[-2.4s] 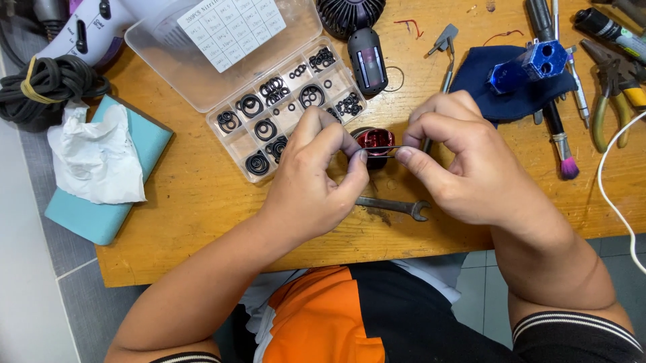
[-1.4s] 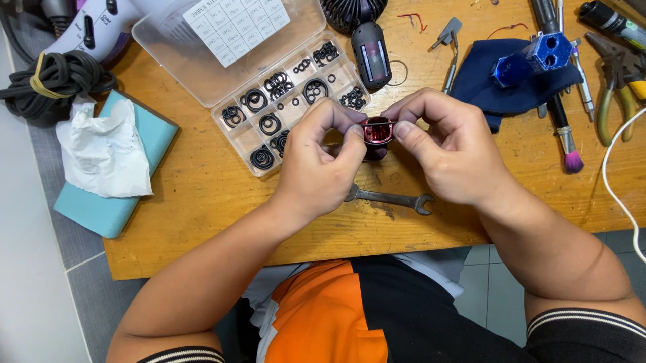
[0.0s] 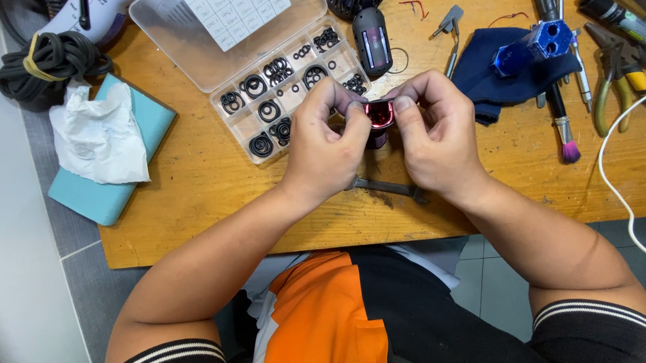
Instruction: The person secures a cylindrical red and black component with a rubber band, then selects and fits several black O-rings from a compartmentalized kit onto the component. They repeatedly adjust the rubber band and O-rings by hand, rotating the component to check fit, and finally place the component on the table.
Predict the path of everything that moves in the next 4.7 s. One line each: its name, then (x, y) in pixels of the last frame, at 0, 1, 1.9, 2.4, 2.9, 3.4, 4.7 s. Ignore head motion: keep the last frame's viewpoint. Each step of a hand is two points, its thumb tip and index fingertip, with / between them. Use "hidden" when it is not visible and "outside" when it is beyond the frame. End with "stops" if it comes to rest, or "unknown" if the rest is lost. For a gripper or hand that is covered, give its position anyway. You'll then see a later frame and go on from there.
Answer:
red and black cylindrical component: (378, 118) (376, 118) (377, 129) (385, 132) (384, 130) (387, 112) (400, 116)
black rubber O-ring: (378, 103) (377, 102) (377, 114) (380, 114) (382, 114) (384, 114) (411, 108)
left hand: (356, 107)/(348, 118) (350, 109)/(349, 122) (353, 122)/(351, 128) (358, 127)/(381, 113) (366, 141)/(380, 112) (376, 139)/(375, 81) (371, 136)/(385, 97)
right hand: (400, 97)/(400, 106) (401, 95)/(401, 112) (406, 121)/(386, 112) (381, 151)/(390, 114) (384, 146)/(388, 110) (399, 126)/(398, 97) (436, 103)/(408, 72)

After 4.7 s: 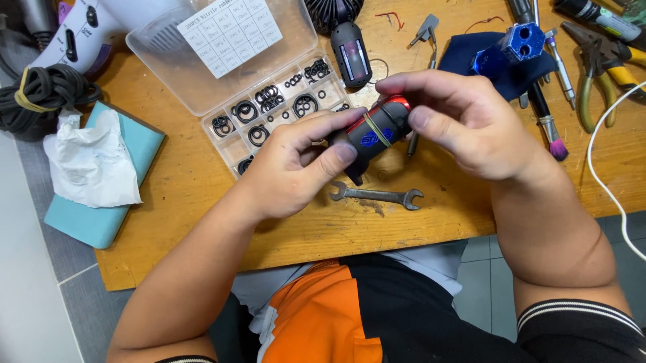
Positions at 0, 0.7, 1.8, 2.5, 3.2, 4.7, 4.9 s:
red and black cylindrical component: (378, 129) (376, 143) (367, 131) (375, 112) (361, 135) (355, 137) (366, 136)
black and purple stand base: (347, 158) (342, 168) (328, 147) (343, 140) (327, 155) (321, 152) (329, 143)
black rubber O-ring: (389, 121) (391, 138) (383, 125) (385, 107) (361, 134) (363, 135) (369, 132)
left hand: (350, 151)/(363, 111) (342, 148)/(364, 120) (310, 103)/(355, 116) (363, 169)/(356, 100) (365, 153)/(358, 114) (364, 155)/(353, 115) (368, 150)/(355, 117)
right hand: (411, 116)/(384, 86) (401, 167)/(384, 115) (384, 147)/(382, 91) (402, 131)/(400, 69) (378, 153)/(380, 107) (379, 148)/(384, 82) (370, 148)/(365, 103)

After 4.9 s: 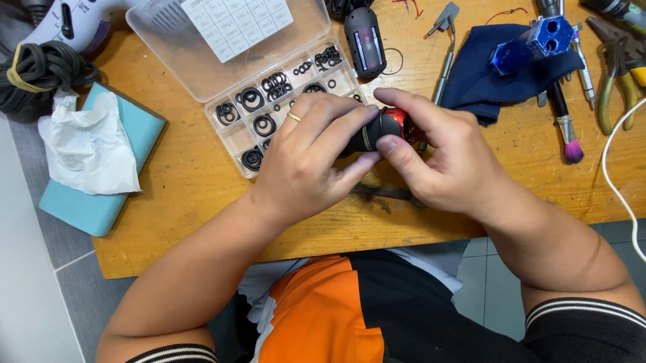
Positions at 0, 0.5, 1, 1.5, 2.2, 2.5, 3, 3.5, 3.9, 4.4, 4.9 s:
red and black cylindrical component: (380, 129) (408, 111) (408, 106) (401, 97) (414, 137) (413, 144) (456, 82) (410, 103) (402, 114) (398, 139) (369, 151)
black and purple stand base: (341, 136) (362, 113) (362, 116) (355, 106) (372, 134) (370, 140) (373, 119) (367, 119) (369, 129) (369, 141) (362, 133)
black rubber O-ring: (383, 125) (430, 102) (430, 101) (419, 90) (419, 96) (419, 98) (419, 103) (379, 119) (375, 130) hidden hidden
left hand: (381, 144)/(370, 108) (364, 140)/(358, 73) (366, 140)/(356, 78) (360, 134)/(344, 70) (376, 163)/(378, 96) (377, 168)/(378, 108) (374, 152)/(355, 94) (377, 155)/(366, 84) (383, 168)/(375, 102) (378, 172)/(369, 117) (367, 168)/(358, 121)
right hand: (383, 142)/(379, 94) (435, 117)/(419, 79) (473, 98)/(408, 70) (422, 112)/(416, 62) (392, 162)/(387, 122) (390, 167)/(383, 137) (468, 103)/(533, 14) (414, 127)/(433, 59) (403, 139)/(412, 77) (401, 159)/(390, 127) (376, 160)/(361, 145)

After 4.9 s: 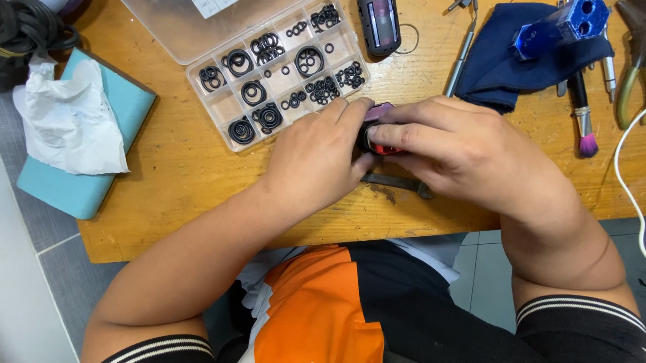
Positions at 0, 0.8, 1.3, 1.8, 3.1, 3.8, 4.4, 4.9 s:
black rubber O-ring: hidden hidden hidden hidden (237, 105) (435, 143) (443, 213) (414, 165)
clear plastic O-ring kit box: (278, 74) (273, 74) (265, 69) (263, 72) (254, 74) stops
left hand: (375, 159)/(368, 107) (244, 117)/(248, 119) (223, 139)/(242, 144) (220, 136)/(242, 134) (225, 115)/(224, 129) (419, 150)/(427, 132) (400, 222)/(400, 230) (387, 177)/(379, 187)
right hand: (388, 151)/(373, 134) (403, 163)/(421, 85) (409, 153)/(419, 106) (402, 157)/(410, 118) (437, 122)/(447, 84) (427, 150)/(439, 143) (487, 226)/(495, 232) (452, 166)/(462, 180)

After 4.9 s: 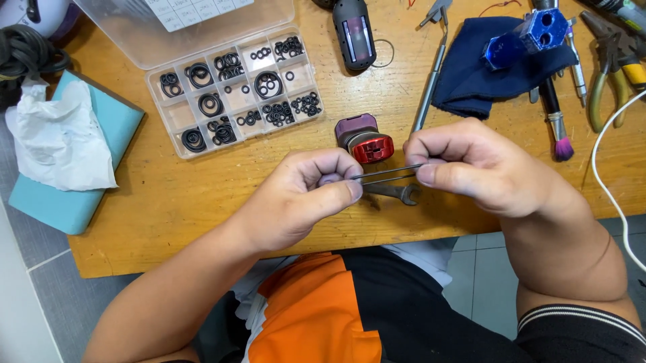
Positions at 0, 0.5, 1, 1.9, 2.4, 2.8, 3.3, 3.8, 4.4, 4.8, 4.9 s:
black rubber O-ring: (387, 174) (378, 148) (372, 147) (369, 147) (371, 142) (371, 142) (369, 144) (367, 144) (365, 148) (360, 138) (362, 141)
left hand: (361, 187)/(355, 196) (348, 157)/(347, 165) (347, 151)/(346, 161) (353, 138)/(341, 166) (351, 133)/(351, 158) (352, 127)/(350, 154) (346, 124)/(347, 152) (342, 125)/(345, 151) (336, 130)/(342, 151) (334, 130)/(335, 149) (338, 134)/(334, 150)
right hand: (421, 174)/(434, 187) (405, 149)/(407, 161) (393, 141)/(403, 160) (386, 137)/(389, 155) (384, 128)/(384, 153) (388, 125)/(387, 151) (388, 125)/(388, 153) (389, 127)/(385, 154) (391, 128)/(387, 154) (385, 135)/(381, 136) (384, 148)/(375, 133)

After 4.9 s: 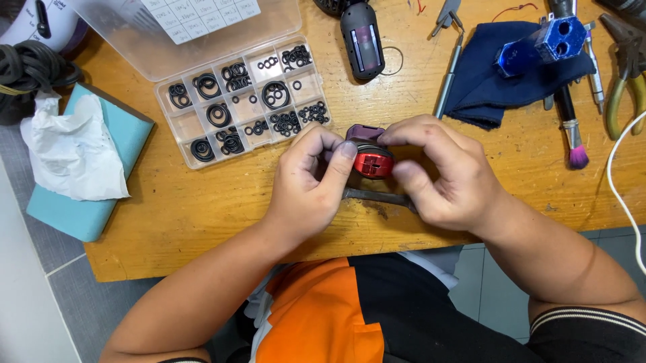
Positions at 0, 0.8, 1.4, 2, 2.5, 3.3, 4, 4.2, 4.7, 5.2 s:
red and black cylindrical component: (372, 162) (375, 161) (400, 127) (384, 126) (381, 134) (380, 141) (375, 141) (376, 141) (384, 151) (384, 146)
black rubber O-ring: hidden hidden (376, 142) (362, 131) (361, 138) (359, 144) (356, 143) (357, 144) (408, 145) (406, 145)
black rubber O-ring: (372, 150) (375, 151) (419, 113) (411, 121) (408, 131) (404, 139) (397, 138) (398, 139) (367, 158) (362, 145)
left hand: (348, 143)/(344, 159) (368, 179)/(374, 138) (368, 177)/(365, 124) (357, 162)/(351, 107) (356, 165)/(353, 113) (359, 172)/(355, 119) (361, 169)/(354, 126) (361, 168)/(356, 126) (368, 175)/(363, 142) (359, 176)/(359, 122)
right hand: (395, 159)/(386, 142) (373, 189)/(382, 141) (419, 136)/(437, 77) (420, 135)/(420, 95) (402, 160)/(409, 103) (402, 172)/(405, 112) (397, 161)/(400, 113) (398, 161)/(402, 116) (383, 170)/(393, 122) (390, 177)/(416, 110)

